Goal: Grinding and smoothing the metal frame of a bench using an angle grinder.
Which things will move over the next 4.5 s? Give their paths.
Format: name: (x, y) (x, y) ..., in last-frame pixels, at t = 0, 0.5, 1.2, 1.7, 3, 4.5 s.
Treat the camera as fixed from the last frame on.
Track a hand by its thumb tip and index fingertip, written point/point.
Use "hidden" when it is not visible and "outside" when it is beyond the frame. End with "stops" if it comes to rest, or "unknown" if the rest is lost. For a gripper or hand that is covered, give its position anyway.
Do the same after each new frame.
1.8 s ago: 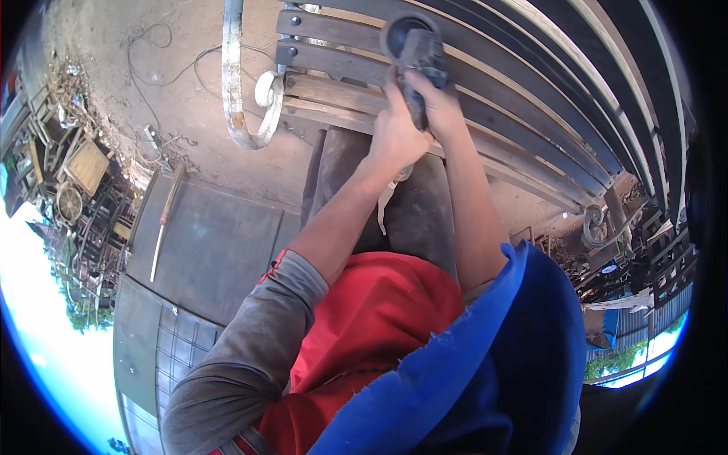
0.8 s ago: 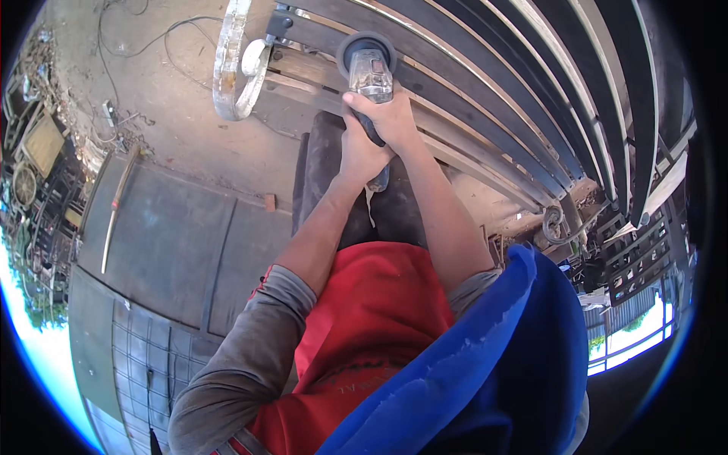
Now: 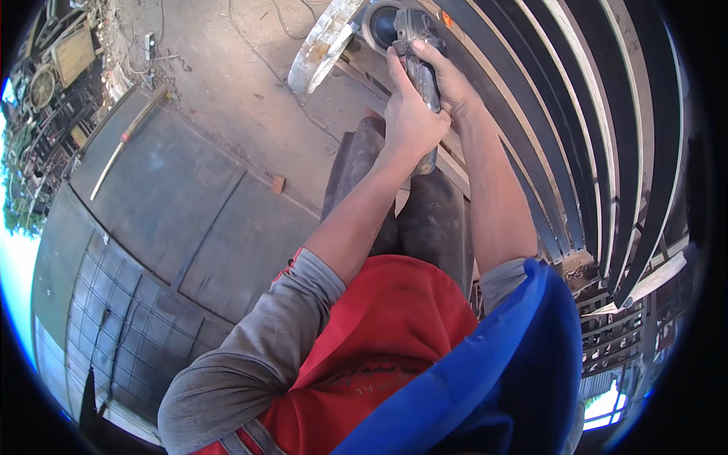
angle grinder: (417, 59) (426, 46) (428, 49) (423, 87) (403, 67) (395, 121)
left hand: (440, 114)/(388, 58) (457, 105)/(396, 55) (458, 104)/(399, 49) (454, 148)/(399, 98) (428, 115)/(390, 85) (365, 178)/(362, 119)
right hand: (410, 47)/(397, 56) (424, 32)/(407, 42) (429, 33)/(412, 42) (432, 72)/(416, 80) (407, 47)/(391, 54) (394, 122)/(403, 109)

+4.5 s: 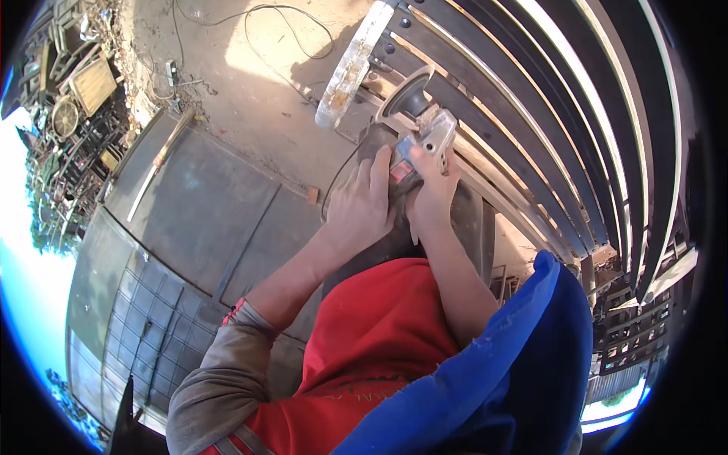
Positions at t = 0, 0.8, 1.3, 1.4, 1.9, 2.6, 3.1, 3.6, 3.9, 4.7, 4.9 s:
angle grinder: (414, 148) (315, 29) (347, 30) (348, 29) (340, 25) (342, 25) (346, 30) (346, 26) (327, 19) (354, 20) (365, 25)
left hand: (391, 199)/(385, 149) (279, 56)/(306, 9) (301, 41)/(336, 10) (306, 41)/(328, 16) (307, 42)/(325, 11) (299, 22)/(345, 6) (313, 25)/(360, 13) (309, 14)/(353, 5) (292, 8)/(330, 1) (326, 15)/(366, 0) (339, 23)/(375, 4)
right hand: (413, 152)/(421, 135) (483, 102)/(509, 126) (476, 116)/(483, 127) (478, 115)/(480, 124) (464, 116)/(465, 126) (464, 114)/(480, 131) (467, 110)/(493, 126) (476, 110)/(501, 129) (484, 107)/(508, 130) stops

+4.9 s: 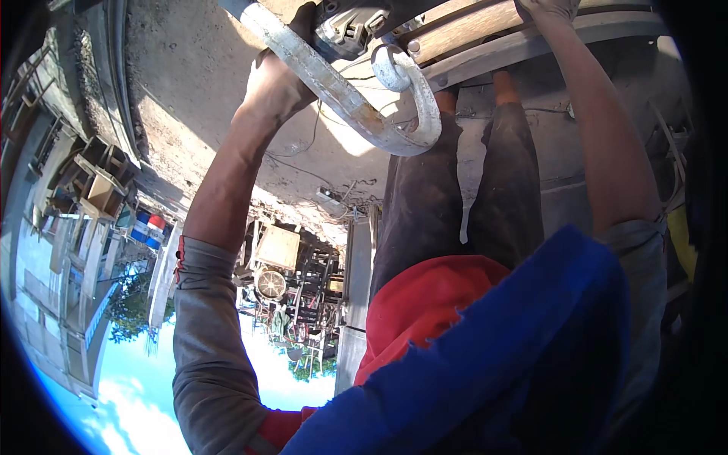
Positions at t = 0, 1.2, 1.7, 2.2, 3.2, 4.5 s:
angle grinder: (339, 30) (317, 44) (313, 63) (292, 88) (418, 177) (489, 120)
left hand: (325, 56)/(312, 10) (298, 84)/(285, 40) (298, 86)/(289, 41) (299, 122)/(268, 76) (443, 214)/(397, 182) (549, 156)/(516, 123)
right hand: outside outside outside outside (493, 43)/(533, 5) (495, 158)/(489, 125)

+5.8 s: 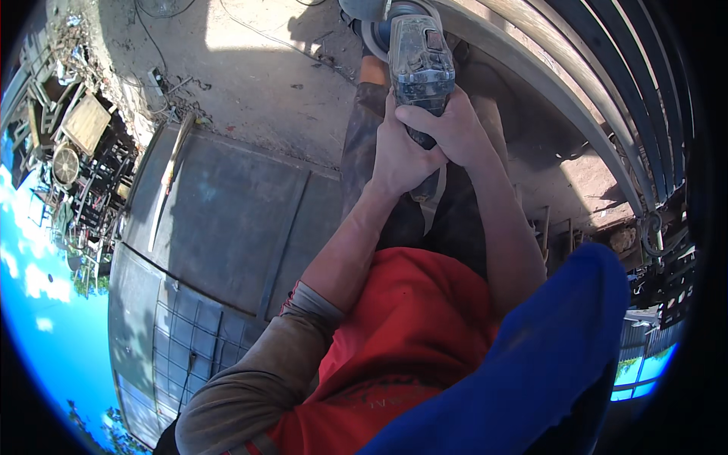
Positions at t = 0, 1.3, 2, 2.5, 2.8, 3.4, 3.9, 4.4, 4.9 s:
angle grinder: (421, 77) (501, 109) (463, 92) (413, 79) (422, 75) (403, 75) (398, 83) (365, 101) (376, 73)
left hand: (450, 145)/(416, 86) (485, 172)/(468, 113) (467, 158)/(440, 95) (450, 148)/(421, 92) (452, 147)/(424, 89) (442, 146)/(428, 98) (436, 156)/(420, 105) (351, 154)/(332, 117) (392, 144)/(369, 96)
right hand: (403, 113)/(403, 85) (465, 128)/(467, 104) (432, 120)/(436, 96) (397, 113)/(401, 88) (403, 110)/(406, 85) (384, 108)/(407, 86) (380, 115)/(402, 92) (341, 114)/(372, 95) (344, 89)/(381, 70)

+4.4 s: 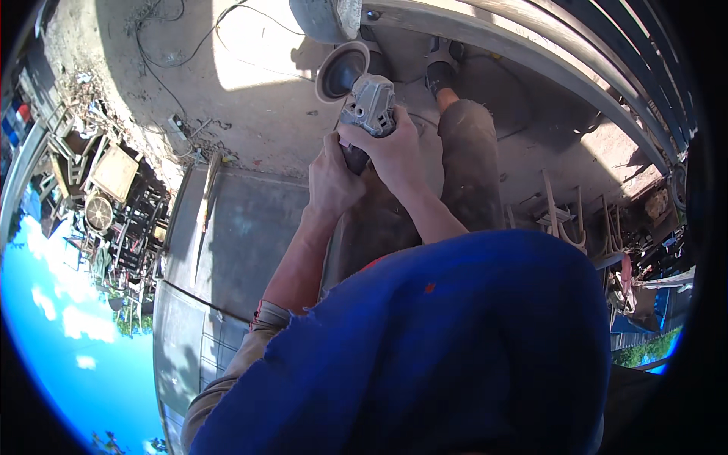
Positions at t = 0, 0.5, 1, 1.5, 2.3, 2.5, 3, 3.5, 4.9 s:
angle grinder: (366, 114) (370, 85) (398, 87) (361, 100) (270, 172) (264, 178) (270, 161) (260, 170) hidden
left hand: (365, 166)/(341, 134) (399, 149)/(370, 109) (428, 152)/(400, 111) (385, 151)/(357, 127) (288, 205)/(266, 189) (282, 209)/(263, 193) (284, 200)/(264, 178) (268, 217)/(259, 187) unknown
right hand: (343, 130)/(371, 107) (341, 106)/(374, 82) (369, 104)/(403, 83) (334, 132)/(381, 84) (350, 301)/(360, 276) (338, 296)/(354, 282) (327, 281)/(347, 274) (315, 280)/(334, 277) unknown

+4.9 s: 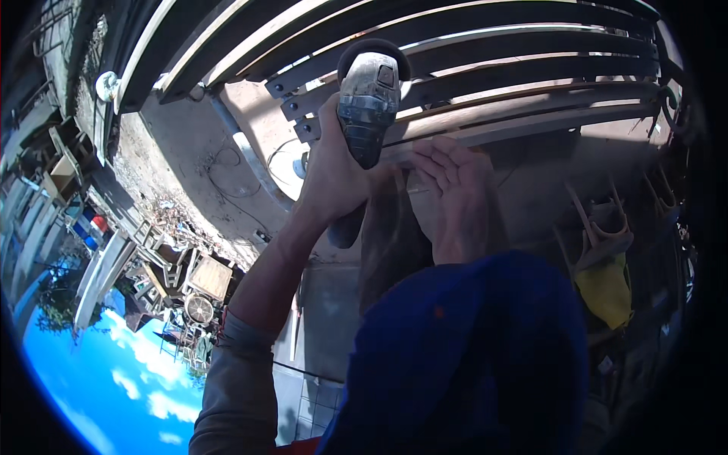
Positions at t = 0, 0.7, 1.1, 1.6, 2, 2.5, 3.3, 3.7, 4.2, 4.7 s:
angle grinder: (367, 111) (296, 121) (272, 116) (268, 110) (330, 80) (473, 36) (597, 29) (626, 42) (617, 16) (629, 46)
left hand: (388, 164)/(349, 98) (250, 118)/(298, 103) (249, 107)/(282, 102) (271, 98)/(294, 93) (289, 69)/(338, 60) (445, 27)/(474, 25) (581, 41)/(588, 16) (616, 52)/(626, 32) (636, 43)/(644, 28) (617, 48)/(626, 29)
right hand: (444, 175)/(436, 142) (345, 425)/(344, 416) (352, 407)/(350, 405) (363, 403)/(359, 404) (388, 399)/(385, 400) (488, 366)/(480, 365) (500, 259)/(491, 242) (498, 233)/(491, 209) (490, 212)/(485, 180) (486, 206)/(473, 170)

